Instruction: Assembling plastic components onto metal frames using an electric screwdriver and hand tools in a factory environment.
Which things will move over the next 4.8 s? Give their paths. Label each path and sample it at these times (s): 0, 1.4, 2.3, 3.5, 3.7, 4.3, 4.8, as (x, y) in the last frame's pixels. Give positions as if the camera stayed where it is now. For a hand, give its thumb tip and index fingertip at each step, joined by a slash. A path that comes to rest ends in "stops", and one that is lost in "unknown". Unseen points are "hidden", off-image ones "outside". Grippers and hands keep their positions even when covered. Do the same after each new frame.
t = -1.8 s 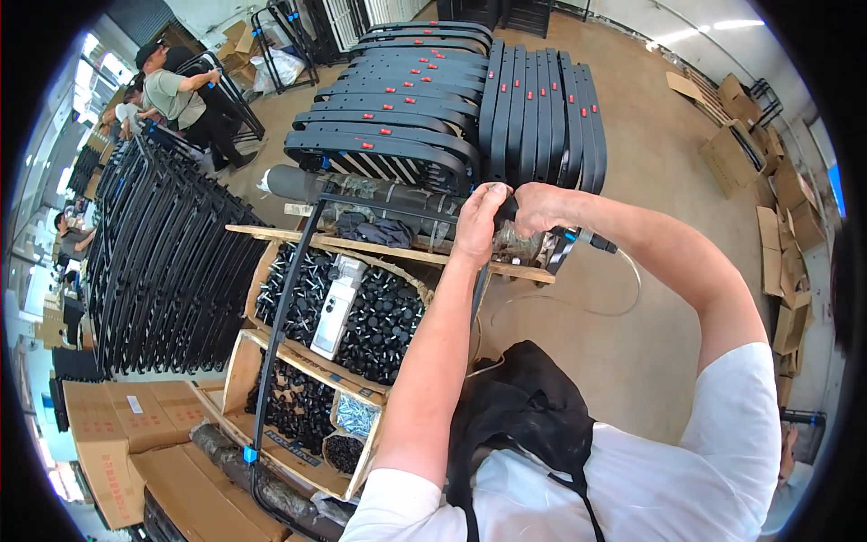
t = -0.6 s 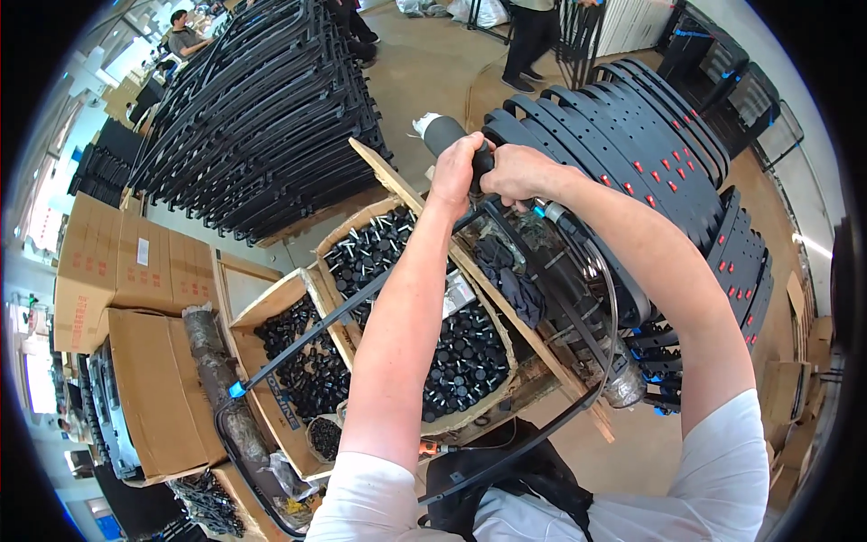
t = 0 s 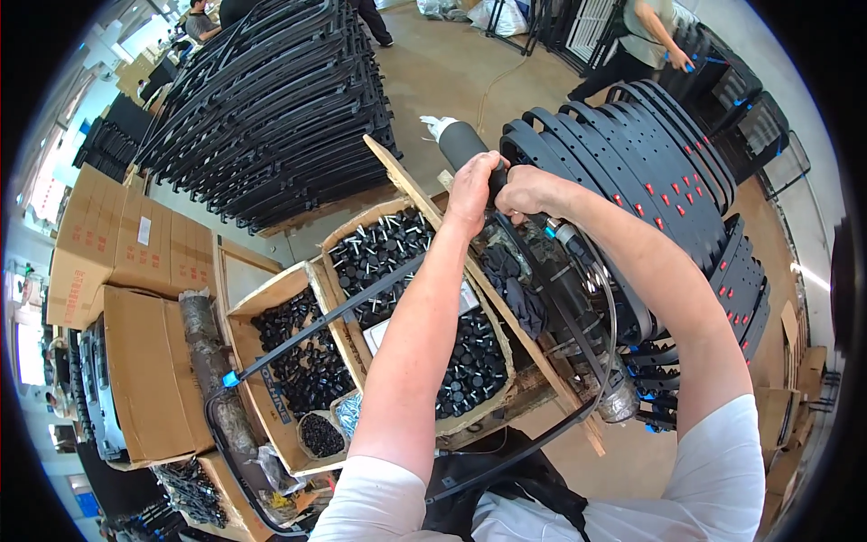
black pneumatic drill: (497, 180) (299, 296) (299, 296) (433, 523) (440, 528) (442, 524) (443, 522)
left hand: (493, 155)/(506, 165) (283, 273)/(299, 276) (282, 277)/(297, 278) (419, 520)/(438, 509) (426, 525)/(444, 513) (427, 531)/(439, 519) (435, 525)/(444, 517)
right hand: (505, 210)/(512, 212) (308, 320)/(334, 317) (312, 320)/(330, 320) (439, 537)/(469, 532) (446, 541)/(475, 534) (451, 534)/(466, 513) (451, 532)/(472, 517)

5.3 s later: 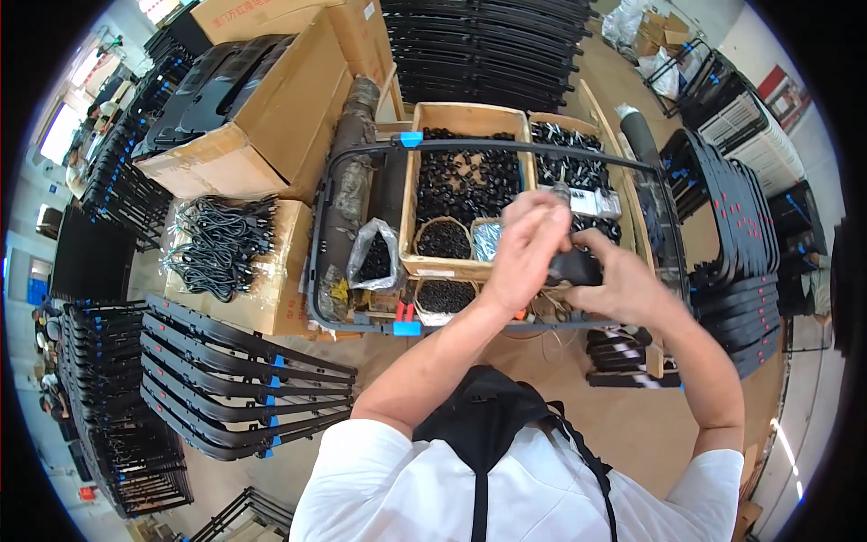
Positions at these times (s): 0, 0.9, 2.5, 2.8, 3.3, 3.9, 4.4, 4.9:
black pneumatic drill: (574, 266) (413, 217) (424, 215) (427, 216) (430, 214) (429, 207) (430, 212) (427, 266)
left hand: (561, 225)/(561, 241) (411, 189)/(400, 206) (426, 195)/(405, 206) (430, 195)/(407, 203) (432, 192)/(409, 197) unknown
right hand: (576, 295)/(578, 249) (418, 235)/(424, 203) (429, 232)/(434, 208) (434, 231)/(439, 204) (435, 231)/(440, 200) (435, 227)/(435, 200) (437, 232)/(435, 205) (434, 289)/(429, 250)

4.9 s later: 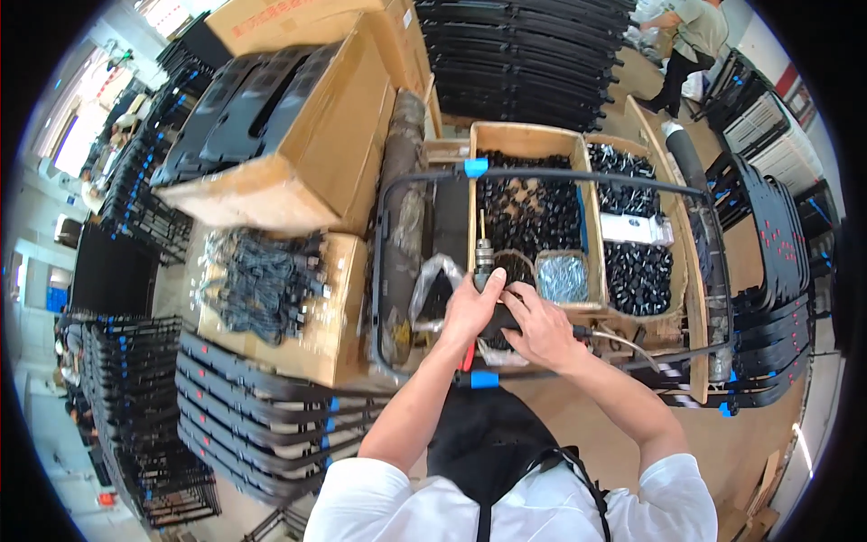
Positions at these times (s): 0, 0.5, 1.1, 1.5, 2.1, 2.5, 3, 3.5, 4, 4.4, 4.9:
black pneumatic drill: (496, 312) (474, 441) (469, 429) (474, 426) (474, 421) (469, 433) (487, 434) (489, 431) (490, 423) (488, 425) (484, 435)
left hand: (494, 277)/(480, 284) (473, 423)/(470, 428) (469, 408)/(463, 413) (472, 401)/(464, 407) (473, 401)/(466, 401) (468, 409)/(461, 412) (487, 407)/(479, 416) (490, 404)/(482, 412) (491, 397)/(480, 403) (491, 401)/(483, 403) (489, 417)/(484, 421)
right hand: (504, 335)/(500, 297) (489, 466)/(484, 435) (478, 453)/(482, 420) (480, 449)/(485, 413) (479, 451)/(478, 424) (478, 454)/(478, 432) (493, 454)/(499, 424) (495, 450)/(503, 417) (496, 447)/(504, 410) (495, 449)/(496, 425) (496, 460)/(493, 435)

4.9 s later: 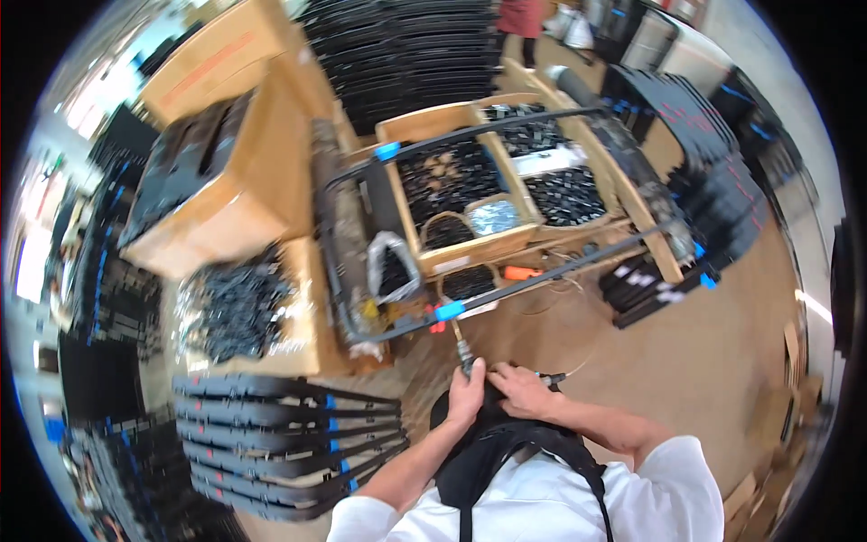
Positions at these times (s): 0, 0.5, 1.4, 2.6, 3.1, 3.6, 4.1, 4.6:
black pneumatic drill: (482, 382) (603, 291) (624, 255) stops
black knob screw: hidden hidden (577, 210) (679, 221) (679, 229) stops
left hand: (480, 361)/(478, 371) (562, 256)/(559, 254) (575, 135)/(572, 137) (591, 109)/(593, 105) stops
right hand: (504, 402)/(490, 376) (602, 320)/(607, 297) (582, 224)/(580, 225) (679, 226)/(679, 218) (683, 236)/(680, 225) (676, 228)/(681, 225) (675, 226)/(688, 224) (684, 236)/(686, 235)

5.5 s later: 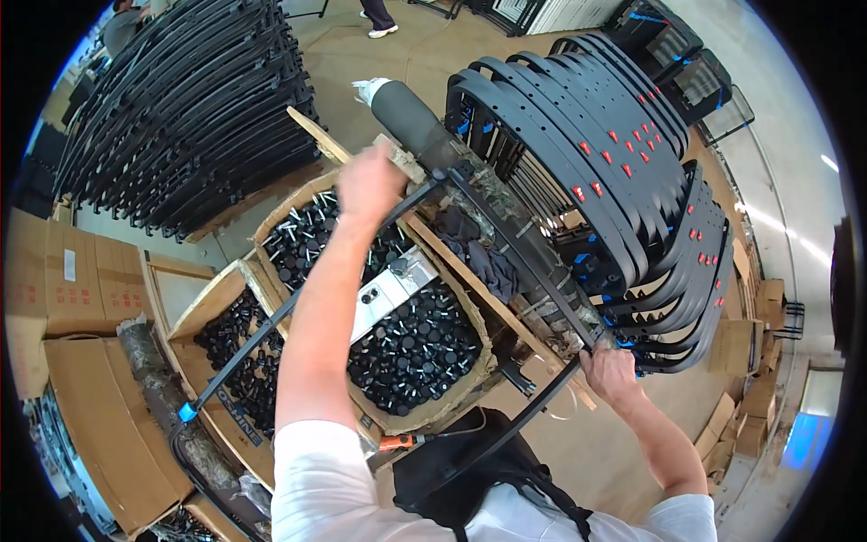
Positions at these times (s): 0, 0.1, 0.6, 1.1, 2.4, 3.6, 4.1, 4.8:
black knob screw: (587, 352) (582, 351) (588, 359) (567, 348) hidden hidden hidden hidden
black knob screw: hidden hidden hidden (317, 216) (350, 472) (432, 494) (436, 488) (444, 484)
black knob screw: hidden hidden hidden hidden (272, 313) (254, 297) (264, 307) (260, 298)
left hand: (405, 166)/(382, 144) (378, 162)/(355, 155) (447, 181)/(438, 173) (331, 238)/(325, 223) (357, 481)/(352, 461) (441, 502)/(433, 486) (444, 496)/(445, 480) (452, 488)/(446, 475)
right hand: (584, 356)/(601, 360) (582, 354)/(599, 359) (590, 356)/(605, 356) (563, 342)/(578, 340) (283, 315)/(268, 308) (248, 306)/(252, 282) (263, 308)/(267, 287) (252, 307)/(263, 276)

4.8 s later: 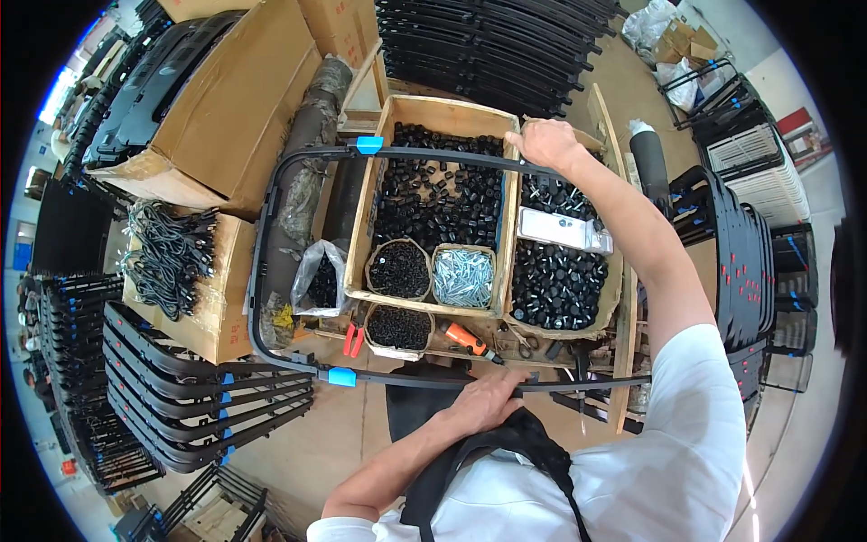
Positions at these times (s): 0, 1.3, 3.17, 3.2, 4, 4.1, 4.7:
bundled black power cord: hidden hidden hidden hidden (161, 269) (162, 263) (126, 258)
left hand: (520, 399)/(525, 383) (518, 403)/(523, 387) (533, 395)/(533, 371) (531, 393)/(527, 368) (158, 270)/(161, 272) (160, 268)/(163, 269) (130, 255)/(137, 255)
right hand: (516, 144)/(535, 139) (550, 169)/(553, 155) (529, 155)/(540, 154) (525, 152)/(537, 153) (525, 385)/(549, 374) (531, 379)/(557, 375) (540, 361)/(556, 363)

